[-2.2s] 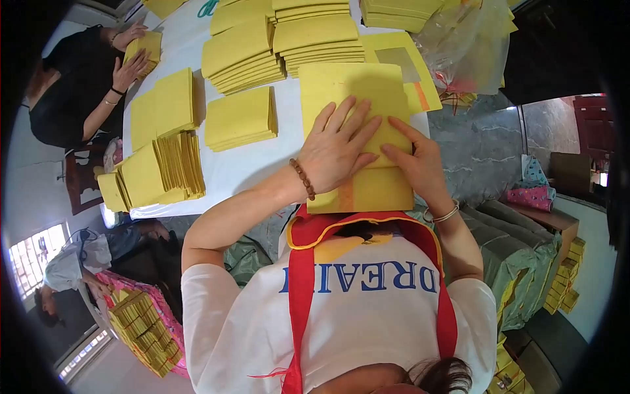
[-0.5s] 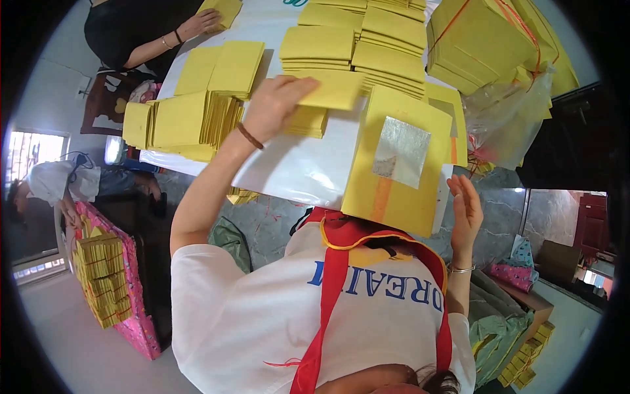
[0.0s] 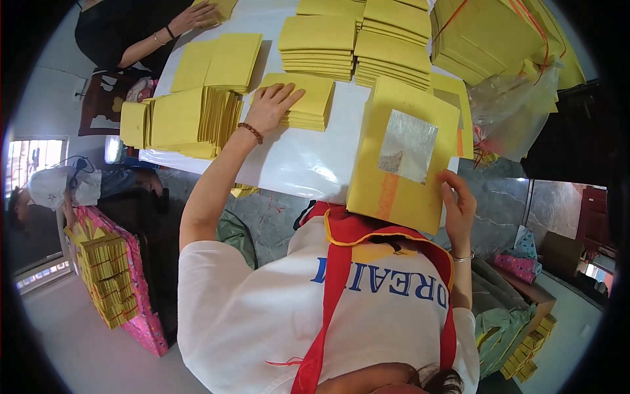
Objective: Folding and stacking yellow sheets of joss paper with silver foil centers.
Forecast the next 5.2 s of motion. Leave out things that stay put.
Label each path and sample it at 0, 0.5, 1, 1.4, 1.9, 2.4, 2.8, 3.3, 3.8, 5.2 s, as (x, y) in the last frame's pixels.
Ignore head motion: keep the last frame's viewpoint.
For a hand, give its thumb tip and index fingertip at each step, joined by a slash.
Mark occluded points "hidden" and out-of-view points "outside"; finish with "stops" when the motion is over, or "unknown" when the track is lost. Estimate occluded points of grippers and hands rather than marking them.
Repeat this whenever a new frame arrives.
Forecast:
second bunch of yellow joss paper sheets: (405, 154) (405, 154) (405, 154) (405, 157) (407, 155) (407, 153) (408, 153) (408, 147) (400, 186) (402, 153)
left hand: (282, 107)/(300, 91) (282, 121)/(300, 97) (312, 136)/(328, 105) (363, 211)/(380, 194) (369, 197)/(371, 193) (367, 188)/(367, 189) (367, 185)/(367, 188) (364, 176)/(392, 162) (358, 212)/(379, 199) (376, 142)/(368, 131)
right hand: (445, 187)/(442, 173) (441, 191)/(441, 177) (430, 204)/(431, 187) (430, 202)/(431, 186) (443, 196)/(433, 185) (455, 197)/(433, 185) (456, 200)/(434, 185) (435, 189)/(437, 177) (416, 221)/(416, 212) (426, 178)/(430, 161)

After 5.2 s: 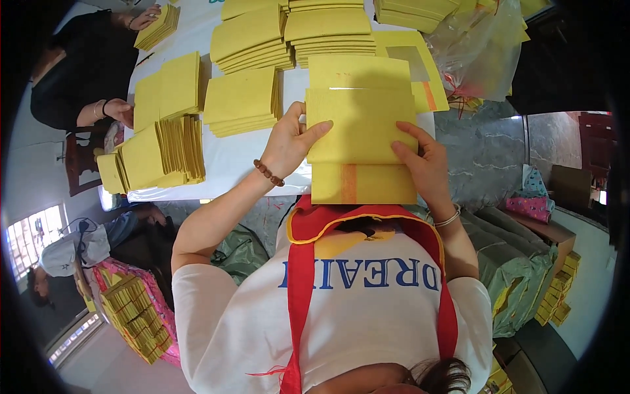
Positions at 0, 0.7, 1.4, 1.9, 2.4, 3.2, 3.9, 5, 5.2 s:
second bunch of yellow joss paper sheets: (360, 126) (362, 129) (364, 130) (364, 130) (361, 130) (354, 116) (294, 63) (239, 95) (240, 94)
left hand: (328, 123)/(320, 114) (323, 126)/(302, 94) (322, 115)/(294, 82) (374, 159)/(382, 122) (372, 169)/(382, 130) (367, 168)/(373, 142) (299, 102)/(317, 76) (261, 128)/(250, 99) (257, 126)/(248, 97)
right hand: (394, 145)/(396, 126) (392, 145)/(393, 135) (388, 144)/(394, 136) (391, 145)/(396, 135) (368, 195)/(375, 152) (374, 191)/(386, 148) (425, 165)/(450, 125) (407, 166)/(406, 146) (405, 165)/(404, 144)

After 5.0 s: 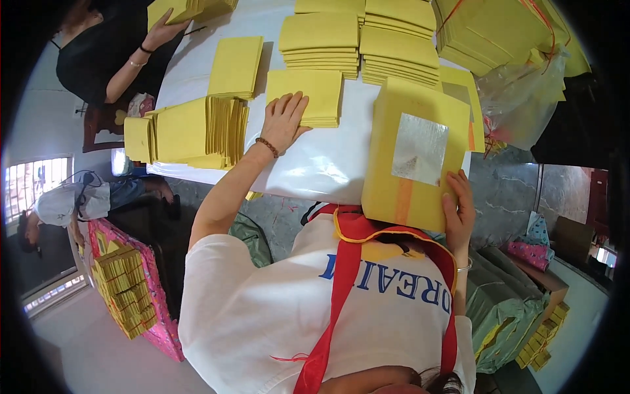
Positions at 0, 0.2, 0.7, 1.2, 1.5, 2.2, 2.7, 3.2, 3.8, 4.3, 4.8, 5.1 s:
third bunch of yellow joss paper sheets: (417, 156) (417, 156) (417, 156) (423, 153) (424, 151) (439, 167) stops
left hand: (308, 130)/(305, 99) (305, 127)/(304, 96) (329, 134)/(336, 120) (366, 143)/(372, 134) (373, 140)/(375, 129) (384, 208)/(394, 194) (388, 184)/(383, 182) (386, 182)/(386, 185) (391, 199)/(404, 190) (385, 219)/(404, 197) (382, 211)/(396, 204) (391, 192)/(399, 186)
right hand: (445, 198)/(448, 180) (444, 197)/(447, 178) (469, 174)/(456, 156) (452, 174)/(438, 156) (456, 168)/(444, 149) (465, 195)/(442, 187) (467, 207)/(444, 180) (435, 208)/(445, 173) (444, 196)/(442, 180) (446, 193)/(443, 176) (446, 194)/(444, 175) (454, 196)/(453, 176)

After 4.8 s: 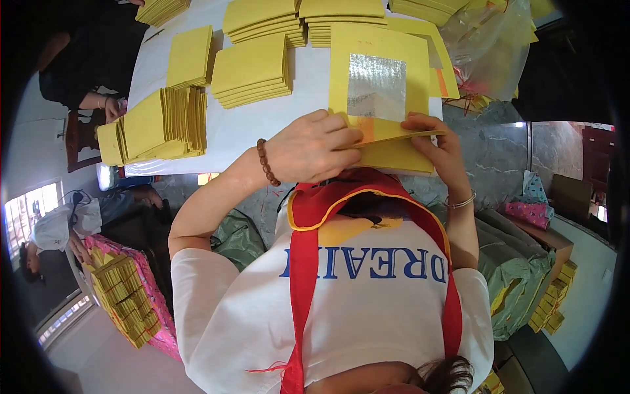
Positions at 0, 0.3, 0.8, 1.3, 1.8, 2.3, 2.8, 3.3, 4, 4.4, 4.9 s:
third bunch of yellow joss paper sheets: (379, 93) (379, 90) (380, 89) (373, 121) (374, 100) (375, 100) (374, 99) (375, 102) (374, 100) (371, 99) (245, 59)
left hand: (340, 165)/(353, 154) (344, 142)/(349, 132) (335, 119)/(352, 101) (330, 147)/(339, 132) (335, 109)/(332, 103) (336, 105)/(329, 92) (329, 94)/(313, 66) (388, 139)/(400, 101) (378, 150)/(393, 115) (380, 132)/(394, 104) (243, 73)/(256, 52)
right hand: (415, 140)/(408, 120) (422, 139)/(416, 118) (419, 135)/(416, 121) (410, 166)/(409, 149) (413, 127)/(410, 105) (409, 122)/(407, 108) (408, 121)/(407, 106) (407, 121)/(406, 107) (392, 172)/(390, 138) (451, 138)/(452, 117) (442, 138)/(437, 128)

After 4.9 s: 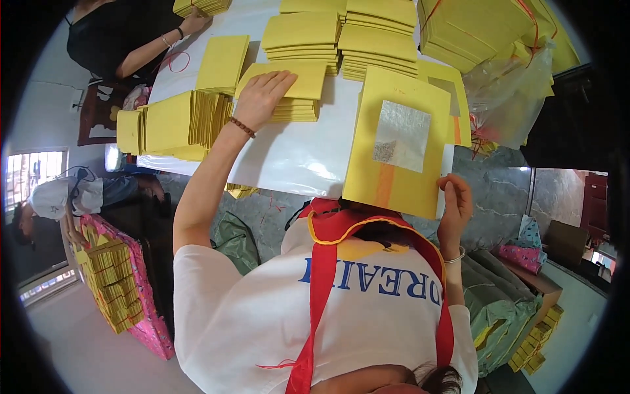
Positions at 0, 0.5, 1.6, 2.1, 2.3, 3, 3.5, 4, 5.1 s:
fourth bunch of yellow joss paper sheets: (400, 142) (400, 142) (400, 142) (401, 140) (402, 140) (402, 144) (400, 155) (401, 141) (400, 141)
left hand: (276, 92)/(292, 74) (286, 110)/(290, 87) (358, 199)/(375, 184) (366, 173)/(364, 171) (366, 170)/(365, 168) (355, 159)/(374, 148) (358, 166)/(362, 158) (366, 138)/(363, 140) (399, 172)/(416, 139)
right hand: (450, 186)/(447, 176) (445, 184)/(442, 175) (431, 180)/(428, 167) (455, 175)/(428, 168) (456, 177)/(430, 167) (433, 176)/(435, 163) (418, 193)/(417, 180) (423, 167)/(430, 147) (420, 162)/(427, 144)

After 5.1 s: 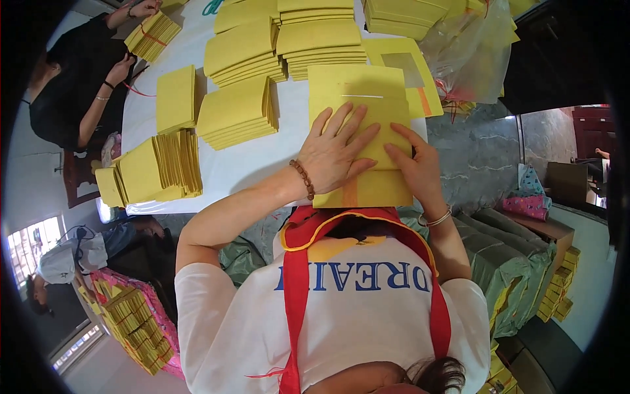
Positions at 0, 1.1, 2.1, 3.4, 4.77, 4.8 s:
fourth bunch of yellow joss paper sheets: (358, 133) (350, 138) (234, 104) (229, 110) stops
left hand: (368, 163)/(377, 126) (343, 148)/(359, 121) (242, 129)/(240, 105) (331, 197)/(339, 182) (330, 181)/(338, 159) (328, 178)/(337, 154)
right hand: (388, 148)/(392, 127) (443, 154)/(449, 126) (406, 160)/(402, 149) (406, 162)/(392, 150) (396, 160)/(393, 148) (397, 159)/(393, 148)

